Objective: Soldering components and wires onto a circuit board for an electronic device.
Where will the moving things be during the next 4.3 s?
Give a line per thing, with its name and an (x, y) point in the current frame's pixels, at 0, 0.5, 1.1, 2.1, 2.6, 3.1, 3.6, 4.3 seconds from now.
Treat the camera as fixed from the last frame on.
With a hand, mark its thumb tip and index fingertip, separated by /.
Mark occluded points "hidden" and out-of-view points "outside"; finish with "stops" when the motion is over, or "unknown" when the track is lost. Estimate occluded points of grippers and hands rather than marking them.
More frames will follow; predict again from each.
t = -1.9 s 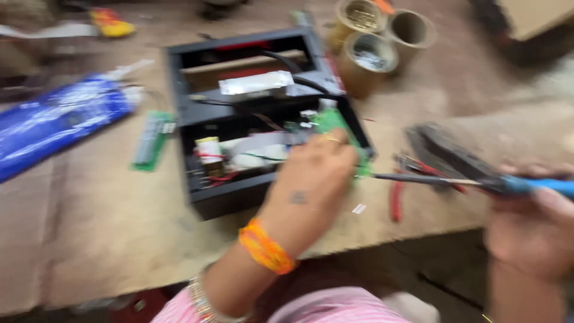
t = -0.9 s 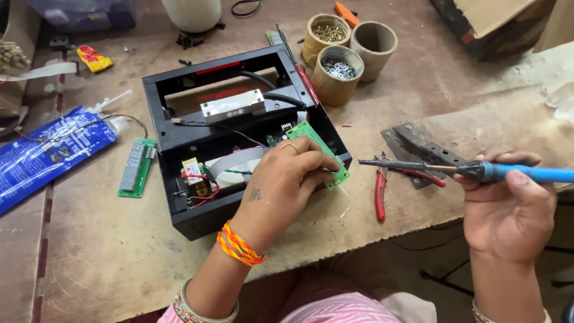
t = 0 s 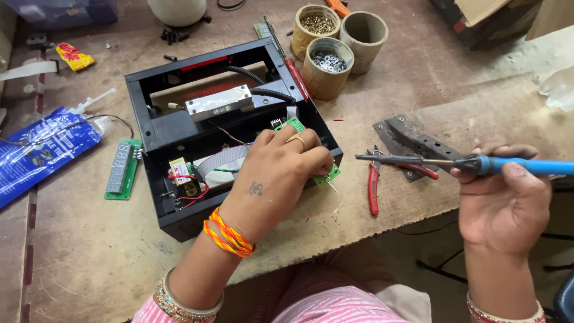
blue-handled soldering iron: (477, 164) (446, 172) (445, 171) (439, 172) stops
right hand: (510, 172)/(506, 165) (472, 179)/(469, 169) (474, 178)/(472, 167) (467, 179)/(463, 168) (462, 178)/(459, 167) (467, 180)/(463, 170) (461, 180)/(458, 168) (465, 181)/(464, 169)

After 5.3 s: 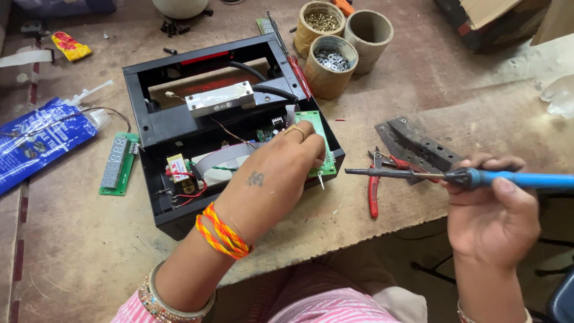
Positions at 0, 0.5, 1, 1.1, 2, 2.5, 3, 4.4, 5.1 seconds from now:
blue-handled soldering iron: (466, 178) (504, 179) (541, 181) (525, 175) (499, 176) (466, 177) (446, 162) (434, 139) (481, 153)
green display circuit board: (316, 144) (322, 148) (314, 155) (315, 155) (325, 148) (321, 148) (316, 147) (311, 146) (310, 145)
left hand: (310, 163)/(312, 157) (316, 146)/(326, 136) (310, 155)/(316, 150) (309, 154)/(313, 150) (316, 178)/(328, 163) stops

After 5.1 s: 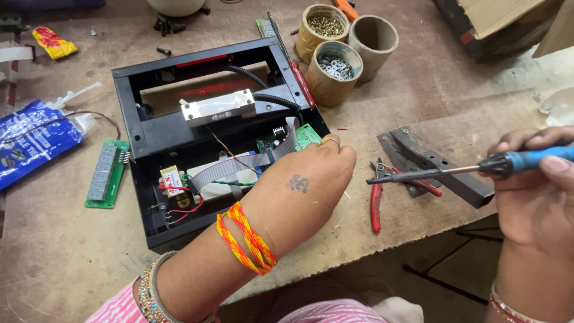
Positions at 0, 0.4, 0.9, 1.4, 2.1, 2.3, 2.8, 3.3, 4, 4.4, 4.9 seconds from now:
blue-handled soldering iron: (500, 164) (568, 213) outside (556, 258) (539, 249) stops
green display circuit board: (317, 151) (317, 155) (324, 175) (349, 183) (320, 149) (318, 133) (223, 129) (310, 159) (336, 176) (333, 173) (336, 183)
red-handled wire cutters: (387, 184) (387, 184) (387, 184) (387, 184) (387, 184) (387, 184) (387, 184) (371, 197) (396, 199) (383, 203) (385, 213)
left hand: (323, 182)/(334, 171) (322, 181)/(331, 171) (311, 178)/(324, 169) (334, 205)/(355, 169) (323, 173)/(323, 135) (313, 172)/(274, 119) (234, 158)/(217, 105) (310, 174)/(308, 140) (333, 186)/(346, 163) (327, 185)/(343, 165) (324, 193)/(341, 176)

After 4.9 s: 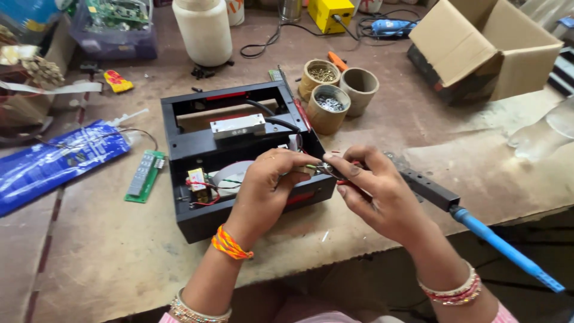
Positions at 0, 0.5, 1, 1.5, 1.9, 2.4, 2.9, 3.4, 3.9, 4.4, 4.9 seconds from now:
green display circuit board: (312, 168) (311, 165) (281, 151) (286, 161) (285, 161) (284, 159) (287, 161) (284, 161) (286, 159) (278, 129) (290, 137)
red-handled wire cutters: (336, 175) (335, 173) (342, 176) (351, 157) stops
left hand: (304, 177)/(315, 162) (308, 176)/(316, 158) (286, 158)/(281, 139) (293, 167)/(293, 134) (292, 171)/(295, 134) (290, 169)/(295, 134) (292, 171)/(298, 136) (289, 170)/(296, 135) (291, 168)/(297, 130) (279, 128)/(274, 85) (301, 151)/(295, 97)
right hand: (344, 188)/(330, 158) (338, 184)/(331, 156) (343, 153)/(344, 142) (304, 149)/(309, 142) (304, 147)/(307, 141) (305, 152)/(305, 143) (305, 149)/(308, 143) (306, 151)/(306, 144) (307, 148)/(311, 141) (272, 183)/(260, 154) (313, 127)/(307, 97)

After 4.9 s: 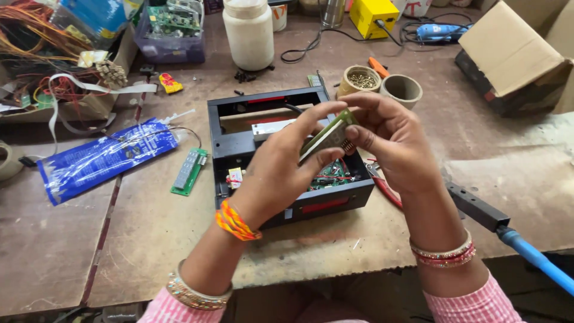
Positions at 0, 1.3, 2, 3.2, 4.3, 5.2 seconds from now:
green display circuit board: (326, 138) (291, 143) (299, 149) stops
left hand: (338, 154)/(337, 99) (304, 140)/(300, 127) (304, 141)/(311, 136) (311, 147)/(308, 145) (307, 147)/(313, 151) (310, 151)/(307, 150)
right hand: (351, 131)/(346, 100) (325, 153)/(323, 142) (329, 151)/(325, 142) (331, 159)/(329, 148) (329, 157)/(323, 153) (331, 159)/(325, 152)

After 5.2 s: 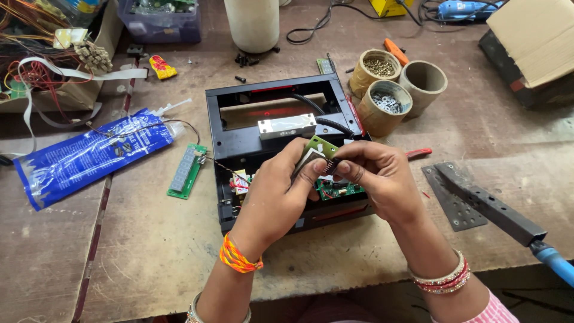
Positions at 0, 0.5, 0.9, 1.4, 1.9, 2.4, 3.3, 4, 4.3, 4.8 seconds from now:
green display circuit board: (312, 161) (311, 166) (310, 175) (312, 174) (317, 175) (313, 173) (314, 168) (319, 162) (319, 162) (330, 158)
left hand: (323, 163)/(319, 159) (320, 156)/(328, 142) (315, 153)/(326, 146) (318, 153)/(325, 148) (323, 158)/(330, 153) (319, 155)/(326, 151) (318, 157)/(325, 147) (330, 168)/(331, 151) (329, 168)/(331, 153) (336, 167)/(333, 147)
right hand: (343, 166)/(337, 157) (348, 165)/(344, 156) (338, 160)/(340, 151) (339, 159)/(339, 151) (342, 163)/(344, 159) (337, 169)/(339, 159) (342, 180)/(349, 162) (346, 179)/(353, 167) (346, 180)/(354, 168) (350, 180)/(358, 171)

